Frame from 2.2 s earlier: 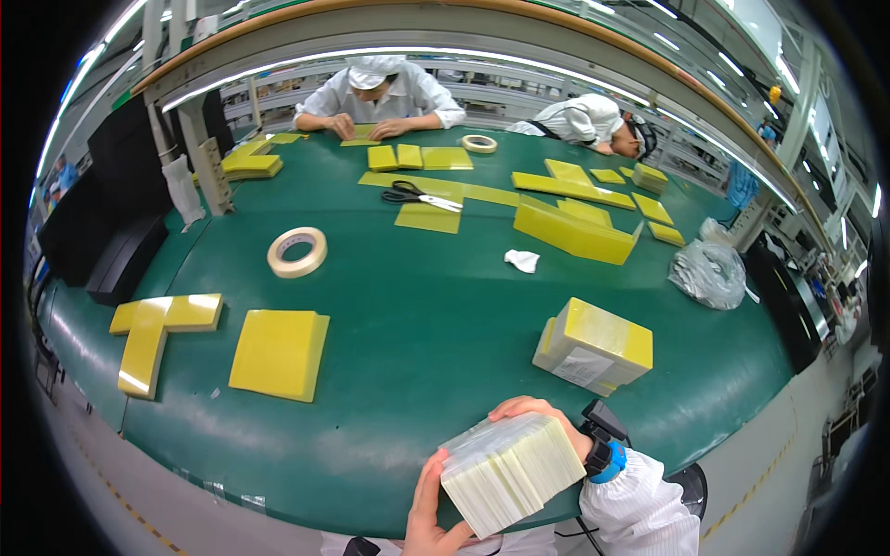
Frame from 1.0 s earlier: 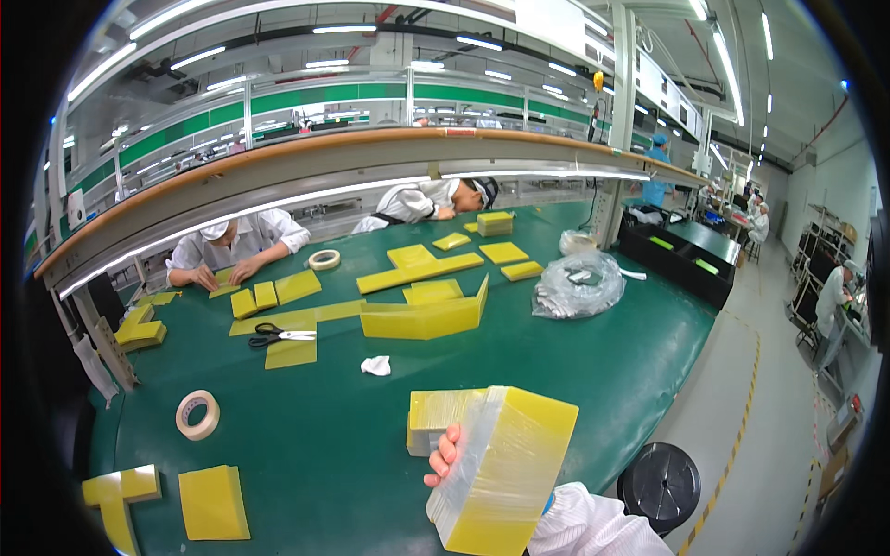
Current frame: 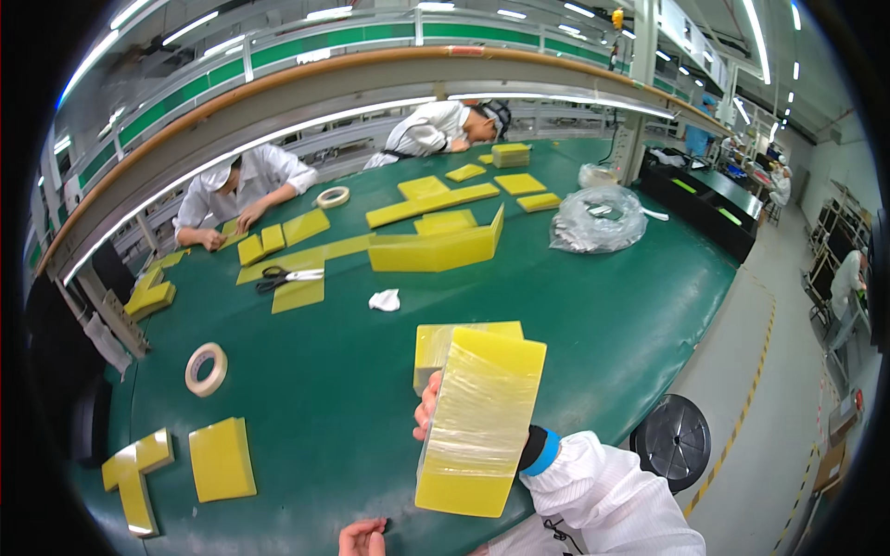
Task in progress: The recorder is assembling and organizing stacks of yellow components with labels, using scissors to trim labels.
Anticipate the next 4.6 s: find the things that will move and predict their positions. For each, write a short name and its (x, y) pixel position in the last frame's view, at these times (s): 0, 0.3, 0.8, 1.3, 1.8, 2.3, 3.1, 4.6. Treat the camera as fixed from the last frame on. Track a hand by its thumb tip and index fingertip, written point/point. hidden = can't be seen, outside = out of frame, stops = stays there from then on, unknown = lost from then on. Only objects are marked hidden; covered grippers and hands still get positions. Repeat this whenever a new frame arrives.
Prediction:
film-wrapped stack of yellow sheets: (480, 421) (480, 426) (430, 438) (375, 484) (358, 468) stops
film-wrapped stack of yellow sheets: (438, 350) (438, 350) (438, 350) (438, 350) (438, 350) (471, 362) stops
left hand: (378, 532)/(373, 524) (381, 535)/(376, 526) (387, 534)/(375, 517) (418, 536)/(342, 503) outside/(365, 543) outside outside outside
right hand: (478, 376)/(442, 383) (474, 381)/(440, 389) (486, 411)/(439, 387) (415, 504)/(393, 438) (463, 455)/(474, 377) (524, 377)/(501, 313) (496, 388)/(482, 332) (499, 387)/(489, 323)

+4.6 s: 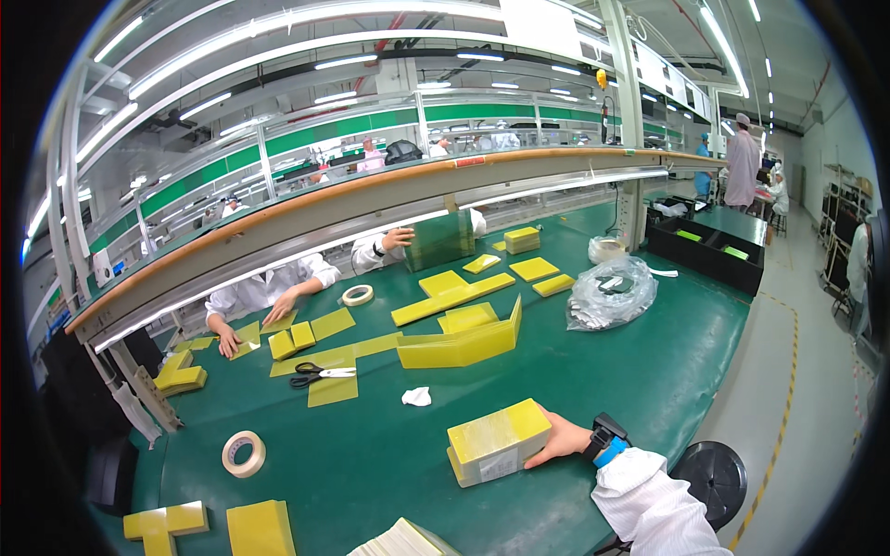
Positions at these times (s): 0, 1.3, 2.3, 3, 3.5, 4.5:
right hand: (528, 466)/(514, 409) (521, 465)/(509, 413) (526, 463)/(510, 420) (529, 466)/(512, 418) (531, 467)/(515, 418) (545, 432)/(539, 418)

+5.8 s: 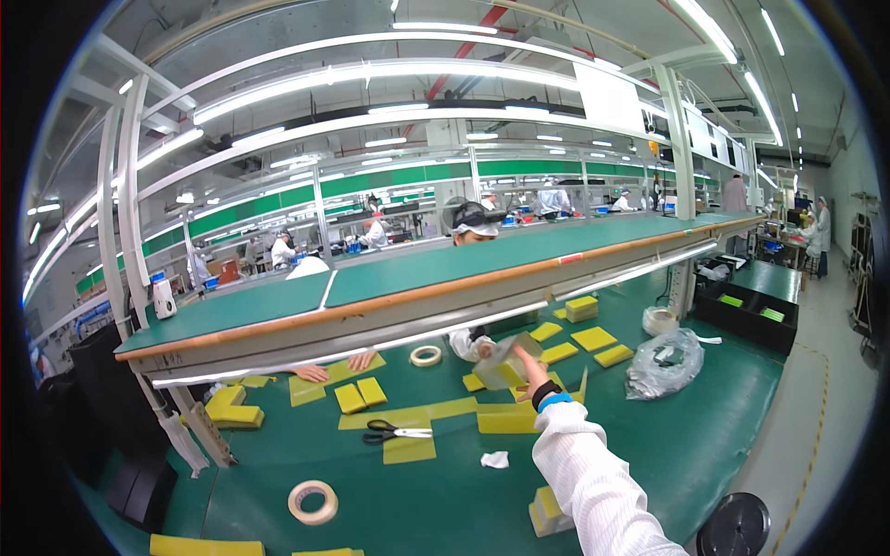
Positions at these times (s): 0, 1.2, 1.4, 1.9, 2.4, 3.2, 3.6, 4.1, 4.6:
film-wrapped stack of yellow sheets: (548, 512) (548, 512) (548, 512) (548, 512) (548, 512) (591, 441) (561, 386) (524, 377) (536, 392)
film-wrapped stack of yellow sheets: (506, 363) (566, 509) outside outside hidden outside hidden hidden hidden
right hand: (516, 344)/(532, 360) (600, 480)/(549, 480) outside outside (575, 514)/(546, 461) (606, 434)/(600, 418) (585, 374)/(571, 370) (542, 369)/(540, 362) (548, 383)/(548, 378)

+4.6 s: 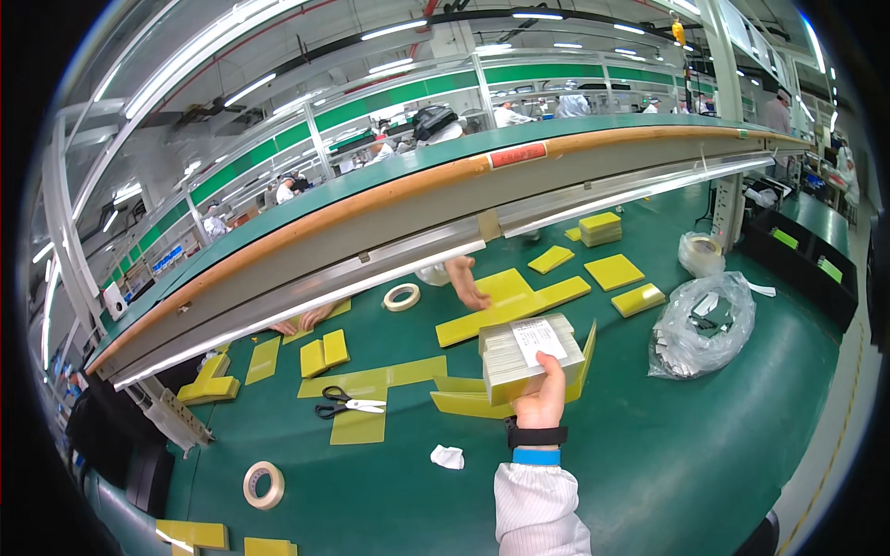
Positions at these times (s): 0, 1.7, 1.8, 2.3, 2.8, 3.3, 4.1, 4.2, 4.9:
film-wrapped stack of yellow sheets: (530, 356) (648, 228) stops

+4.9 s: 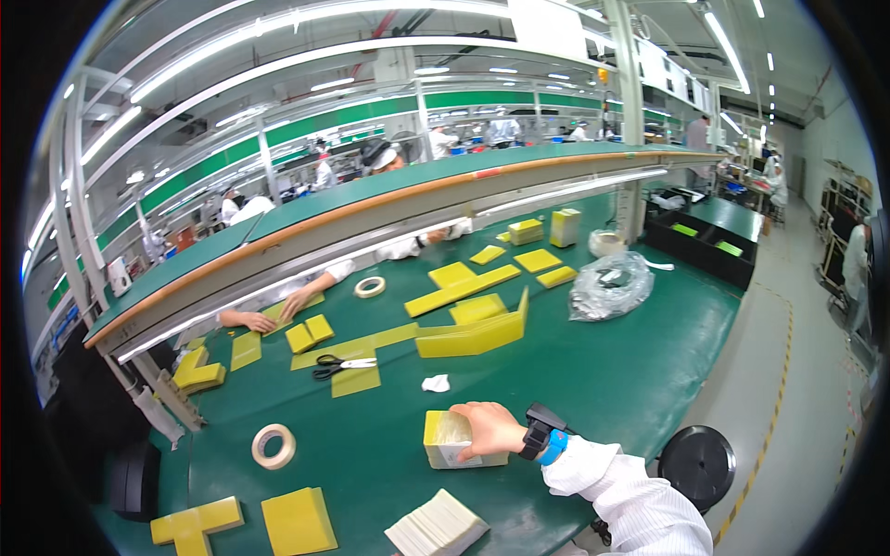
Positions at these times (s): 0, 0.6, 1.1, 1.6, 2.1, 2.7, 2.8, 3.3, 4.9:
film-wrapped stack of yellow sheets: (462, 438) (463, 439) (459, 434) (454, 429) (454, 427) (446, 419) stops
left hand: outside outside outside/(410, 550) outside/(420, 552) outside/(410, 536) outside outside outside outside
right hand: (462, 457)/(453, 411) (483, 464)/(489, 404) (478, 462)/(486, 416) (468, 459)/(488, 417) (477, 452)/(489, 398) (434, 432)/(427, 390) (372, 384)/(351, 339) (358, 359)/(354, 334) (367, 386)/(363, 376)

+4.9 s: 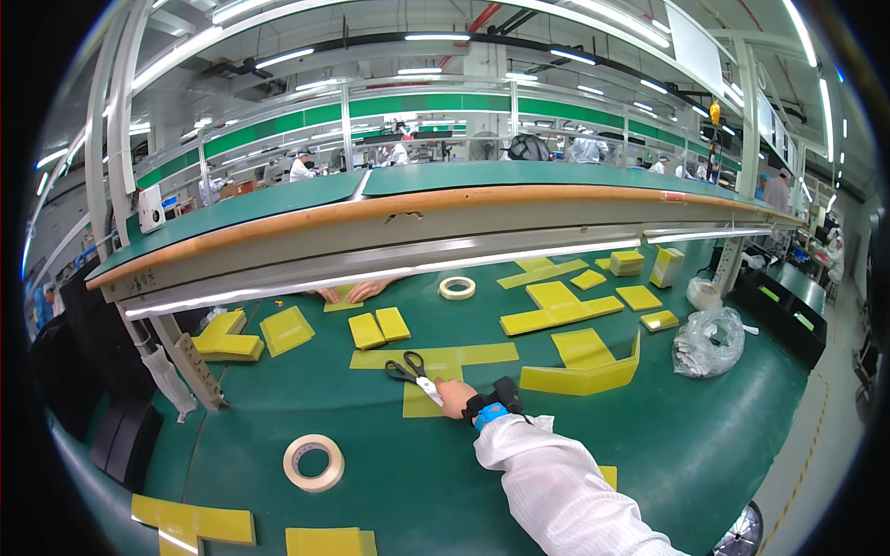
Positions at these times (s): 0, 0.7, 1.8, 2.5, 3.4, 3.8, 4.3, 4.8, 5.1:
black-handled scissors: (421, 381) (425, 382) (616, 442) (673, 483) stops
right hand: (443, 403)/(440, 390) (440, 408)/(448, 395) (673, 463)/(669, 454) outside outside outside outside outside/(617, 554) (693, 498)/(695, 488)

